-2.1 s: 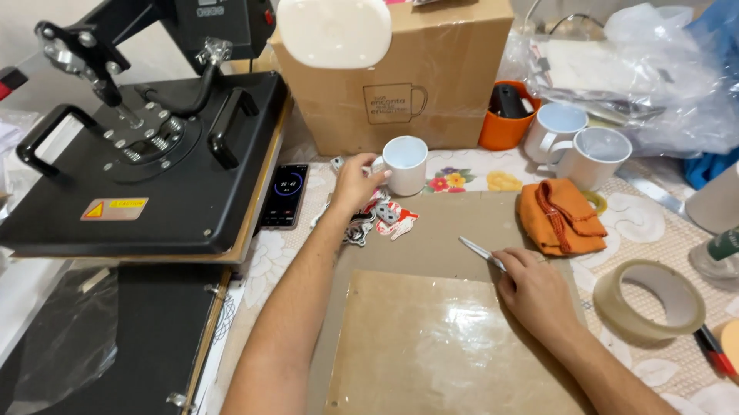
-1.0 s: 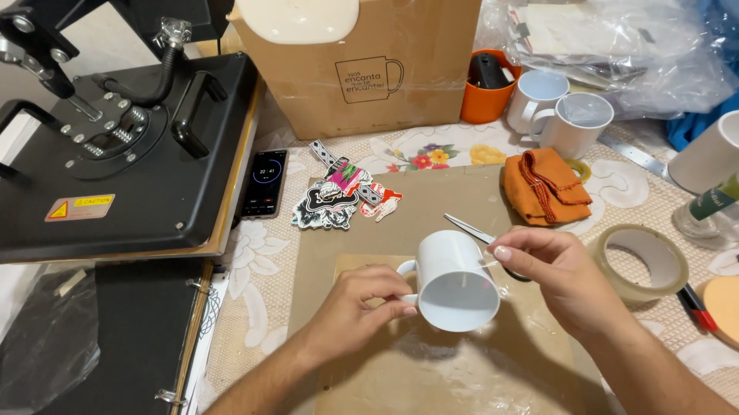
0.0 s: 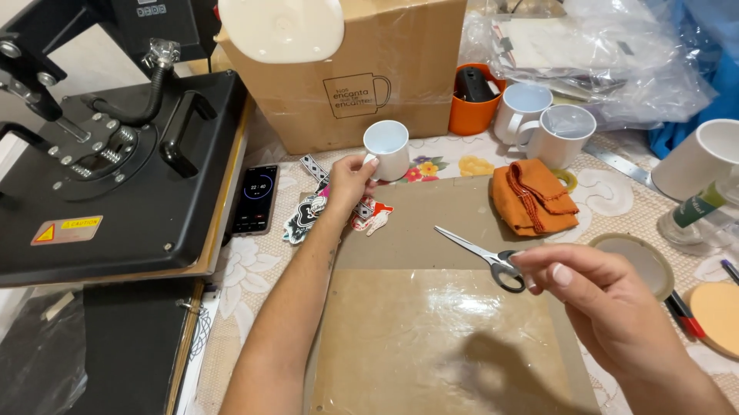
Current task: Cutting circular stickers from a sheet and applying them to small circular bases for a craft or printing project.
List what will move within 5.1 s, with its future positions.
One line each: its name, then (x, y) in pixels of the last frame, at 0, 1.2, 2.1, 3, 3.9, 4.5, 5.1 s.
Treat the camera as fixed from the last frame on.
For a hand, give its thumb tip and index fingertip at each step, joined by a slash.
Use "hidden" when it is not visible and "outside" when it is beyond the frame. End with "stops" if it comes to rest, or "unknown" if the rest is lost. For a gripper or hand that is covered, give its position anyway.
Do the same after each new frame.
black-handled scissors: (490, 257) (489, 259) (456, 349) (445, 356) (447, 308) (438, 322) (469, 253)
piece of clear tape: (508, 265) (433, 236) (430, 270) (435, 265) hidden hidden (100, 181)
left hand: (376, 162)/(370, 161) (427, 243)/(421, 240) (414, 276)/(420, 266) (423, 267)/(430, 264) (377, 239)/(299, 149) (392, 243)/(368, 162) (232, 242)/(103, 171)
right hand: (552, 272)/(523, 258) (514, 264)/(502, 237) (444, 386)/(461, 346) (429, 368)/(448, 344) (471, 277)/(493, 276) (469, 284)/(485, 277) (504, 266)/(497, 237)

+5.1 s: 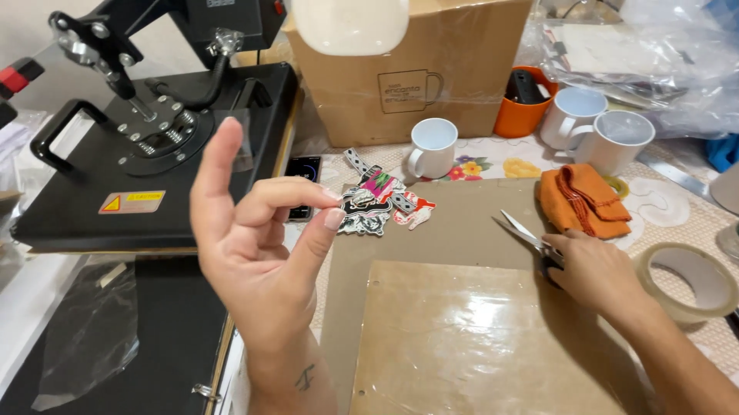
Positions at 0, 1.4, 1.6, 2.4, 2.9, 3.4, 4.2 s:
piece of clear tape: (231, 139) (75, 208) (88, 204) (98, 201) (122, 198) (153, 191) (120, 194)
stack of white-backed die-cut stickers: (364, 213) (364, 213) (364, 213) (350, 211) (382, 194) (469, 211) (479, 209)
black-and-white patterned strip: (357, 161) (357, 161) (357, 161) (357, 161) (357, 161) (357, 161) (363, 176)
black ornate cocoa label: hidden (370, 210) (397, 229) (409, 227) (416, 227) stops
left hand: (338, 207)/(228, 132) (227, 261)/(66, 207) (233, 261)/(77, 205) (240, 260)/(87, 202) (255, 258)/(111, 196) (277, 254)/(148, 187) (252, 258)/(109, 194)
right hand: (552, 268)/(544, 239) (374, 197)/(366, 195) (397, 211)/(387, 208) (358, 211)/(361, 206) (400, 180)/(401, 190) (486, 197)/(484, 199) (396, 175)/(402, 178)

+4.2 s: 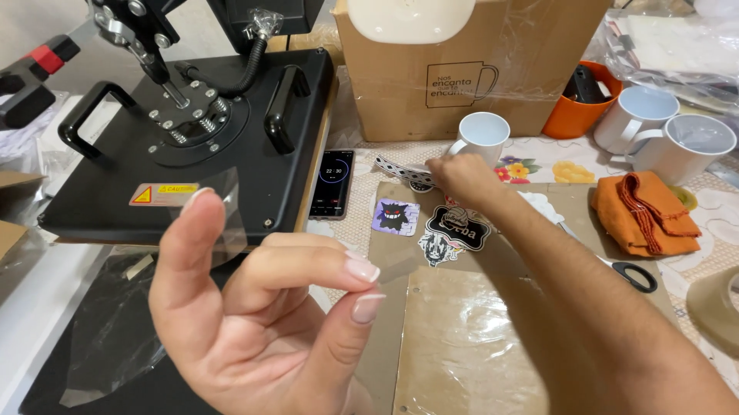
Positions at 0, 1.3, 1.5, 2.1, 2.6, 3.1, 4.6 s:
black-handled scissors: (612, 265) (612, 265) (612, 265) (610, 266) (618, 254) outside outside
piece of clear tape: (216, 210) (265, 221) (272, 223) hidden hidden hidden hidden
black-and-white patterned strip: (409, 174) (490, 220) stops
pink and green sticker: (421, 183) (437, 233) stops
left hand: (371, 293)/(196, 206) (339, 272)/(323, 268) (398, 286)/(368, 257) (690, 351)/(623, 237) (691, 350)/(607, 228) (698, 359)/(620, 238) (691, 342)/(608, 228)
right hand: (440, 173)/(446, 177) (411, 180)/(421, 168) (461, 215)/(464, 218) (622, 301)/(613, 273) (614, 290)/(620, 266) outside/(636, 409) (604, 394)/(647, 394)

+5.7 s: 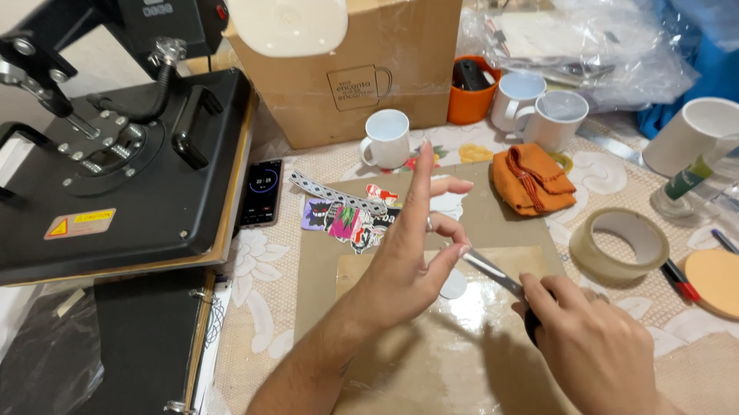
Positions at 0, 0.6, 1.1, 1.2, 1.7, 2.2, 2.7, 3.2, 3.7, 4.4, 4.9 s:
black-handled scissors: (513, 287) (496, 237) stops
stack of round labels: (453, 285) (453, 285) (453, 285) (453, 285) (453, 285) (448, 284) (449, 287) (444, 270) (451, 266) (474, 275) (480, 279)
left hand: (463, 244)/(425, 149) (440, 255)/(362, 137) (446, 254)/(405, 151) (450, 254)/(407, 151) (462, 295)/(420, 194) (449, 305)/(421, 227) (448, 302)/(423, 229) (450, 293)/(388, 232) (466, 295)/(384, 200) (471, 306)/(393, 179) (470, 307)/(390, 175)
right hand: (527, 302)/(530, 279) (450, 305)/(456, 291) (487, 266)/(475, 249) (486, 273)/(476, 254) (466, 281)/(466, 289) (451, 284)/(458, 289) (453, 284)/(459, 277) (461, 283)/(455, 253) (470, 274)/(485, 231) (471, 305)/(511, 258) (471, 315)/(511, 242)

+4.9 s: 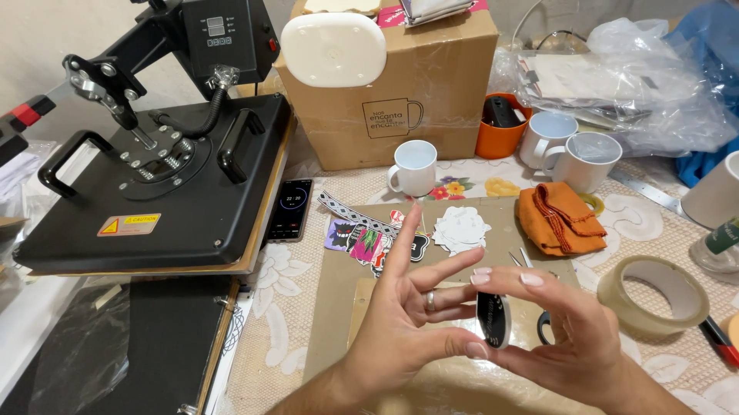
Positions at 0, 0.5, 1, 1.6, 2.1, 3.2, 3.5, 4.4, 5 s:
stack of round labels: (493, 318) (500, 311) (501, 306) (498, 296) hidden (494, 306) stops
round black Pimienta label: hidden hidden hidden (472, 291) (461, 278) (480, 289) (468, 281) (488, 290) (498, 298)
left hand: (479, 346)/(411, 206) (474, 329)/(413, 208) (468, 318)/(407, 205) (463, 300)/(377, 209) (437, 277)/(373, 202) (454, 299)/(342, 212) (444, 291)/(345, 201) (467, 314)/(359, 246) (486, 335)/(380, 350)
right hand: (483, 354)/(527, 283) (483, 344)/(534, 270) (486, 339)/(532, 273) (479, 327)/(512, 261) (492, 330)/(471, 266) (538, 304)/(594, 248) (460, 330)/(454, 324) (495, 315)/(491, 312) (493, 317)/(494, 318)

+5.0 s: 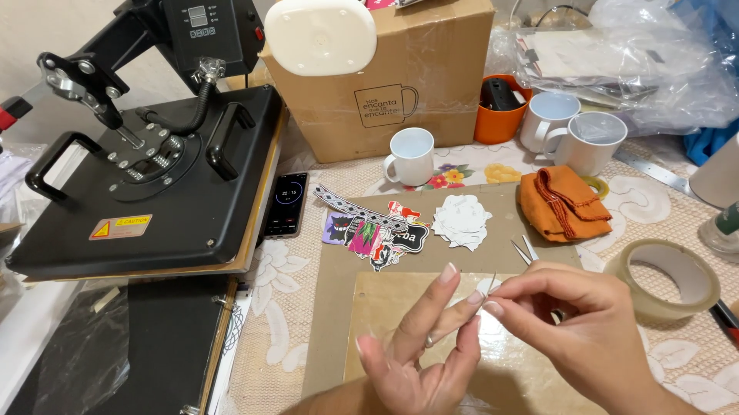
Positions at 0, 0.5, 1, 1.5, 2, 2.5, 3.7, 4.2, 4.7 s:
round black Pimienta label: (488, 292) (485, 288) (481, 284) (413, 330) stops
left hand: (483, 326)/(369, 348) (461, 304)/(342, 224) outside/(475, 330) (422, 292)/(322, 204) (447, 299)/(413, 202) (459, 293)/(391, 201) (463, 334)/(442, 260) (451, 307)/(430, 254) (446, 302)/(409, 233)
right hand: (490, 306)/(492, 307) (501, 289)/(498, 287) (501, 297)/(501, 308) (419, 321)/(433, 331) (492, 276)/(474, 275) (488, 285)/(489, 290) (467, 311)/(477, 315) (471, 323)/(485, 324) (492, 299)/(502, 252)

